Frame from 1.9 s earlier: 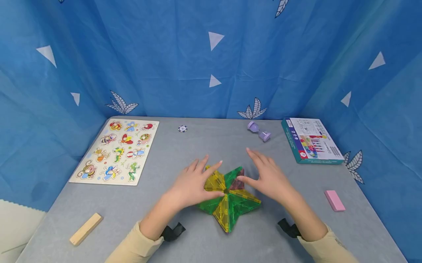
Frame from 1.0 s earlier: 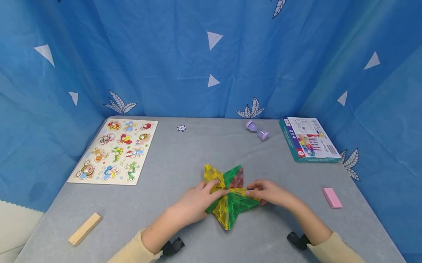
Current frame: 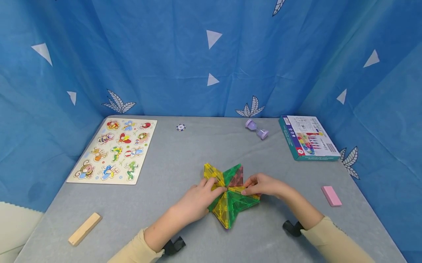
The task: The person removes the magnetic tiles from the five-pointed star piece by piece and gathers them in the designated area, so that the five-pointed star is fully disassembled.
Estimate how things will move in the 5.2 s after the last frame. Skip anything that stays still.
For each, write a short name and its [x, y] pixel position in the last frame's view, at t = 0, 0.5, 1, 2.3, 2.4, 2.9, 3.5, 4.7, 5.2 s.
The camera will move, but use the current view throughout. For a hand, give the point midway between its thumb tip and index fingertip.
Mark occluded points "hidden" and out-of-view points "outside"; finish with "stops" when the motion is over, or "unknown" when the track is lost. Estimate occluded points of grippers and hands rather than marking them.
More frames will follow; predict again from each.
long yellow triangular magnetic tile: [240, 191] [240, 190] [241, 191] [245, 196] [246, 196] [243, 190] [241, 183] [262, 155] [262, 155]
green triangular magnetic tile: [243, 201] [243, 201] [243, 201] [247, 210] [247, 210] [242, 201] stops
right hand: [243, 192] [243, 193] [243, 194] [246, 193] [246, 193] [247, 186] [246, 178] [269, 150] [249, 187]

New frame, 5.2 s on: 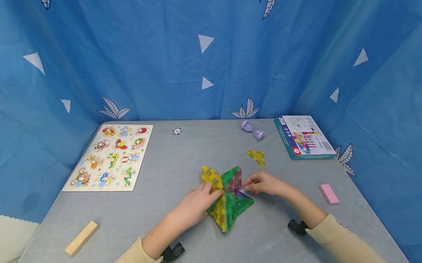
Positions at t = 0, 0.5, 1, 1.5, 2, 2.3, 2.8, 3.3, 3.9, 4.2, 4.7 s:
green triangular magnetic tile: [239, 203] [239, 202] [237, 196] [237, 182] [227, 184] [218, 172] [173, 155] [172, 166] stops
purple triangular magnetic tile: [240, 194] [238, 192] [237, 185] [242, 172] [233, 175] [238, 168] [278, 158] [284, 171] stops
left hand: [215, 203] [215, 203] [215, 203] [216, 204] [220, 181] [208, 168] [167, 152] [166, 160] [196, 169] [217, 198] [217, 203]
right hand: [246, 189] [240, 196] [239, 190] [243, 178] [232, 179] [242, 165] [282, 155] [288, 167] [273, 165] [250, 187] [228, 208]

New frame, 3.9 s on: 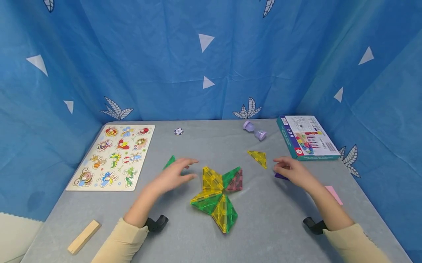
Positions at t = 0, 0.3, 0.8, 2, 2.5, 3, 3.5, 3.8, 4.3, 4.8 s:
green triangular magnetic tile: [231, 216] [231, 216] [231, 216] [230, 214] [254, 196] [282, 196] [275, 198] stops
left hand: [196, 170] [217, 199] [217, 204] [221, 205] [221, 203] [221, 201] [221, 201] [221, 200] [216, 200] [217, 197]
right hand: [275, 166] [250, 188] [228, 209] [231, 207] [261, 190] [287, 188] [256, 193] [224, 209] [222, 214] [230, 213]

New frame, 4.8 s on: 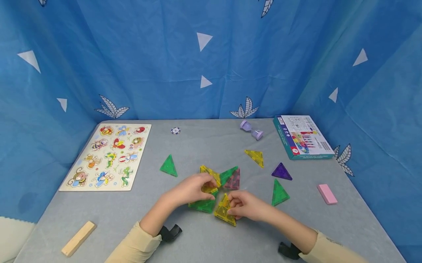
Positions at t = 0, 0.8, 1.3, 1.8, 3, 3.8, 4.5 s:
long yellow triangular magnetic tile: [224, 210] [235, 188] [234, 165] [240, 141] [230, 150] stops
purple triangular magnetic tile: hidden [228, 205] [223, 175] [205, 151] [197, 153] stops
left hand: [215, 196] [217, 193] [216, 180] [201, 154] [201, 151] [217, 196] [215, 201]
right hand: [228, 213] [239, 191] [237, 163] [243, 141] [241, 151] [217, 206] [220, 206]

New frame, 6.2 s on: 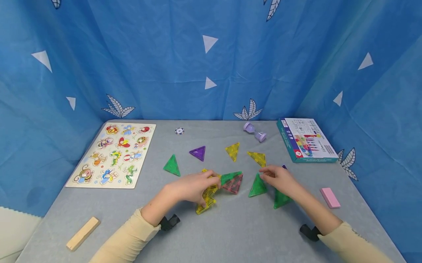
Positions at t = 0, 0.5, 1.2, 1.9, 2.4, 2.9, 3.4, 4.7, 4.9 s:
green triangular magnetic tile: [258, 186] [263, 179] stops
long yellow triangular magnetic tile: [206, 202] [206, 202] [205, 204] [216, 204] [212, 190] [195, 188] [178, 197] [182, 194] [182, 194]
small yellow triangular magnetic tile: [211, 194] [211, 194] [212, 193] [223, 198] [225, 198] [255, 160] [275, 151] stops
left hand: [213, 201] [213, 200] [213, 199] [219, 201] [210, 188] [197, 183] [182, 196] [201, 184] [208, 184]
right hand: [259, 177] [218, 203] [208, 201] [222, 203] [228, 194] [263, 158] [283, 146] [279, 152] [262, 154]

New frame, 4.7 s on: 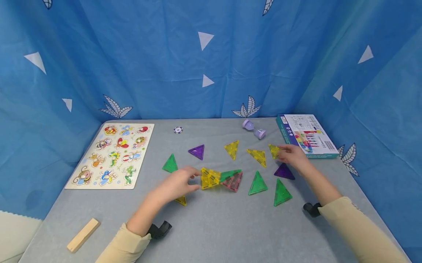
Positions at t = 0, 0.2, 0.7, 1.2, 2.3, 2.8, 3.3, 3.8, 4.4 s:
long yellow triangular magnetic tile: [208, 180] [208, 180] [209, 181] [210, 180] [206, 178] [187, 168] [201, 163] [184, 154] [192, 139]
small yellow triangular magnetic tile: hidden hidden hidden hidden [210, 180] [194, 177] [217, 168] [244, 166] [245, 219]
left hand: [200, 183] [207, 183] [209, 184] [209, 185] [200, 178] [182, 168] [197, 164] [177, 154] [186, 139]
right hand: [279, 149] [261, 151] [215, 183] [214, 180] [215, 179] [215, 180] [217, 169] [244, 168] [243, 217]

